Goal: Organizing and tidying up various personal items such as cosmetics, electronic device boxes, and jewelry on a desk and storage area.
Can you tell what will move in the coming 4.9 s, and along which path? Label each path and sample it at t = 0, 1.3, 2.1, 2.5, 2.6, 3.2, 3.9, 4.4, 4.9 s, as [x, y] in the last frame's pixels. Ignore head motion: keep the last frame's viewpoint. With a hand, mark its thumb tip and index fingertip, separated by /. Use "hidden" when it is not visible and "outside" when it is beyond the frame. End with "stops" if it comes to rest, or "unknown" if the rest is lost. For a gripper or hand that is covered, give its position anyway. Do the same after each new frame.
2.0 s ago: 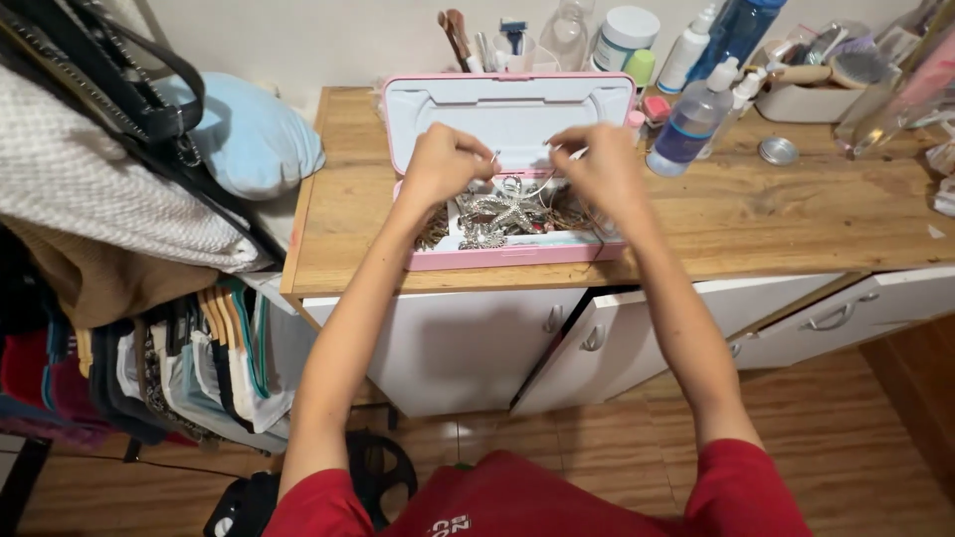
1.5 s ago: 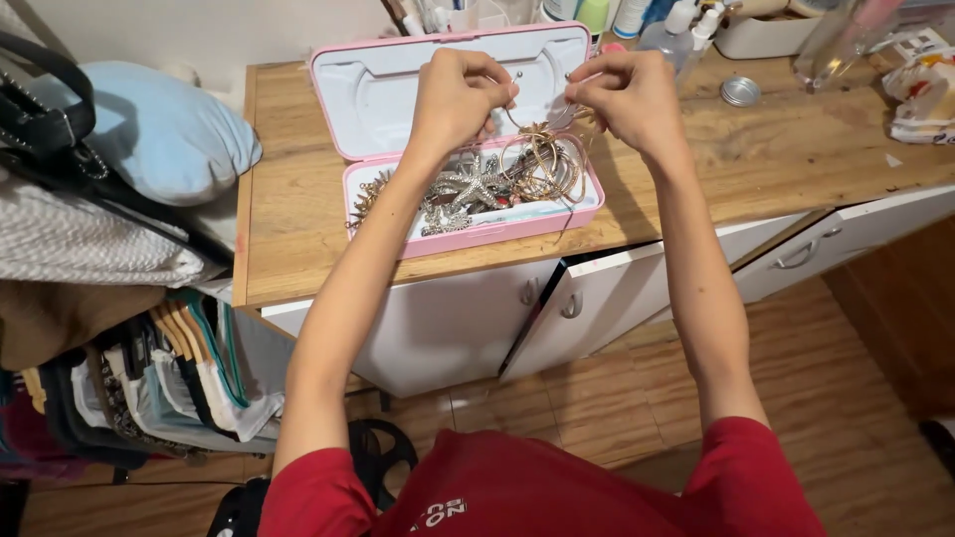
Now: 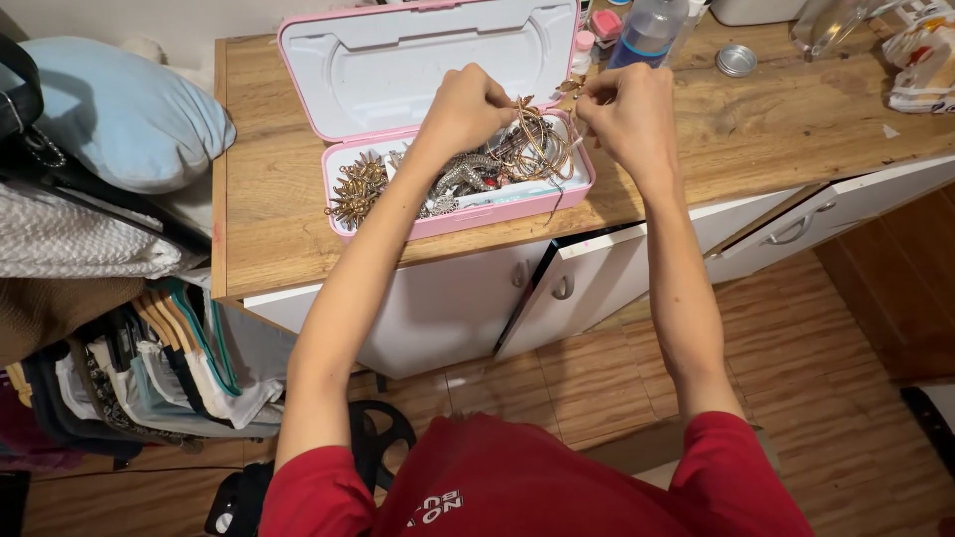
gold leaf jewelry bunch: [543, 134] [529, 149] [529, 149] hidden hidden hidden hidden hidden hidden
left hand: [510, 114]/[508, 109] [461, 111]/[466, 99] [197, 466]/[182, 450] outside outside outside outside outside unknown
right hand: [584, 94]/[582, 94] [551, 90]/[547, 76] [268, 343]/[237, 336] outside outside outside outside outside outside

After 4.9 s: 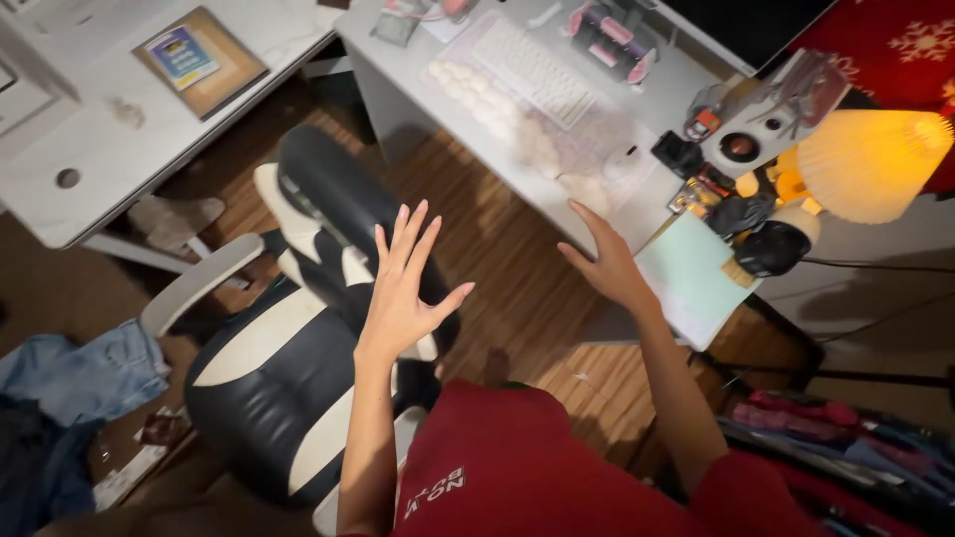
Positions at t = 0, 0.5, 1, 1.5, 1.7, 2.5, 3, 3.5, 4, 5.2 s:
black and white gaming chair: [310, 321] [310, 321] [310, 321] [310, 321] [344, 309] [348, 322] [362, 371] [378, 431] [388, 445] [363, 533]
left hand: [472, 285]/[440, 215] [537, 202]/[492, 138] [496, 126]/[436, 83] [436, 120]/[336, 91] [428, 206]/[316, 226] [467, 273]/[418, 298] [491, 321]/[447, 352] [506, 377]/[474, 421] [447, 318]/[428, 348] [220, 55]/[154, 41]
right hand: [562, 246]/[574, 200] [584, 180]/[590, 135] [511, 102]/[502, 57] [391, 127]/[330, 78] [352, 135]/[274, 122] [334, 157]/[288, 170] [339, 215]/[296, 233] [348, 275]/[308, 303] [362, 254]/[281, 272] [258, 17]/outside

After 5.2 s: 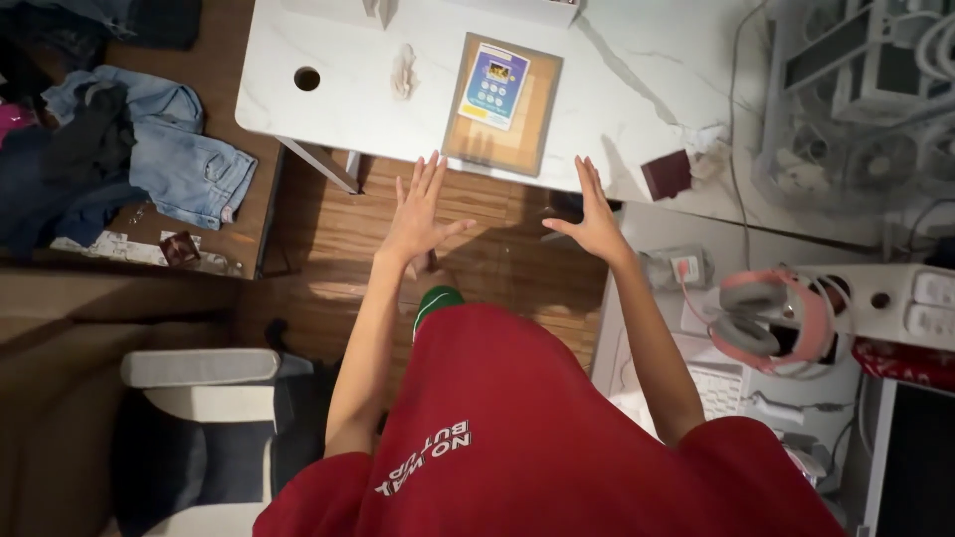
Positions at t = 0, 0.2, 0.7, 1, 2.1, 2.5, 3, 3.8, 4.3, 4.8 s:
iPad box with colorful print: outside outside outside outside [328, 5] outside outside outside outside outside
crumpled white wipe: [403, 72] [403, 72] [403, 72] [403, 72] hidden hidden [407, 84] outside outside outside
left hand: [473, 226]/[441, 157] [440, 175]/[407, 107] outside outside [274, 15]/outside outside outside outside stops
right hand: [544, 225]/[580, 158] [504, 176]/[535, 114] [395, 45]/[420, 2] outside [341, 23]/[358, 5] [343, 20]/outside [403, 84]/[402, 58] outside outside outside

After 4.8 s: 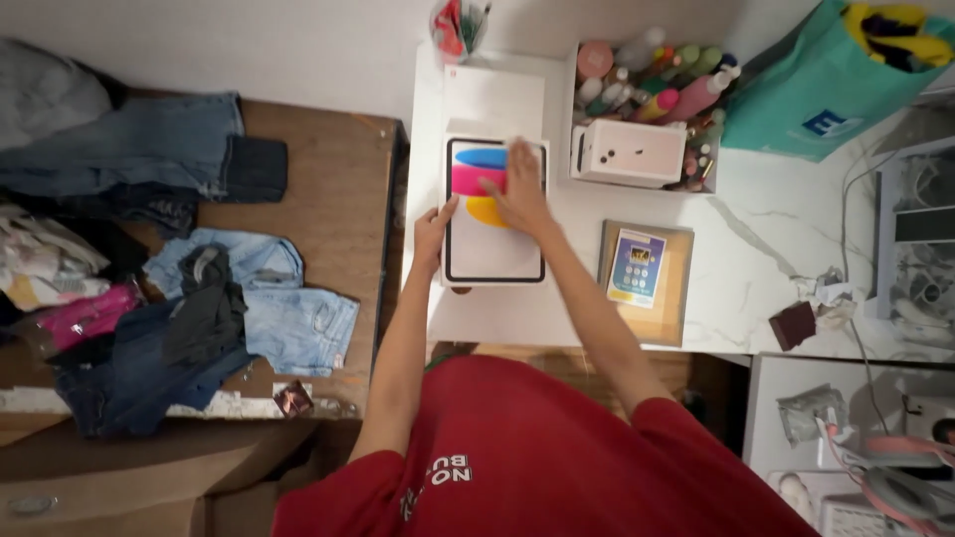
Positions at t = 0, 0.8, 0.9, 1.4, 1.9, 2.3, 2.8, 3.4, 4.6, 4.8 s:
iPad box with colorful print: [495, 210] [496, 209] [495, 208] [498, 206] [492, 210] [496, 204] [488, 215] [473, 212] [483, 181] [484, 182]
crumpled white wipe: [519, 151] [468, 197] [491, 228] [466, 232] [465, 213] [587, 232] [516, 220] [510, 199] [444, 163] [499, 218]
left hand: [455, 200]/[455, 209] [445, 191]/[456, 205] [447, 190]/[457, 205] [447, 190]/[458, 203] [450, 192]/[456, 205] [447, 202]/[461, 202] [453, 230]/[474, 223] [434, 229]/[456, 223] [444, 190]/[421, 165] [442, 185]/[420, 166]
right hand: [484, 186]/[515, 146] [445, 251]/[463, 199] [467, 270]/[485, 216] [444, 276]/[462, 223] [455, 252]/[461, 214] [589, 270]/[584, 223] [529, 258]/[520, 217] [511, 238]/[502, 198] [436, 203]/[439, 170] [477, 258]/[494, 212]

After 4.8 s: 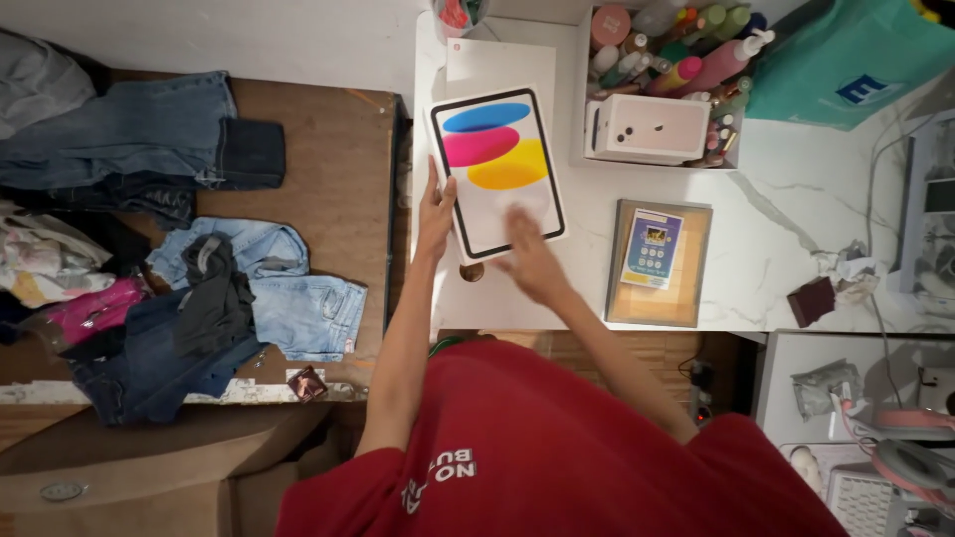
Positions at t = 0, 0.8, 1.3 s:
iPad box with colorful print: [498, 173] [489, 155] [515, 138]
left hand: [455, 179]/[430, 157] [484, 160]/[459, 156] [533, 241]/[480, 158]
right hand: [493, 253]/[510, 205] [497, 253]/[517, 208] [522, 241]/[535, 207]

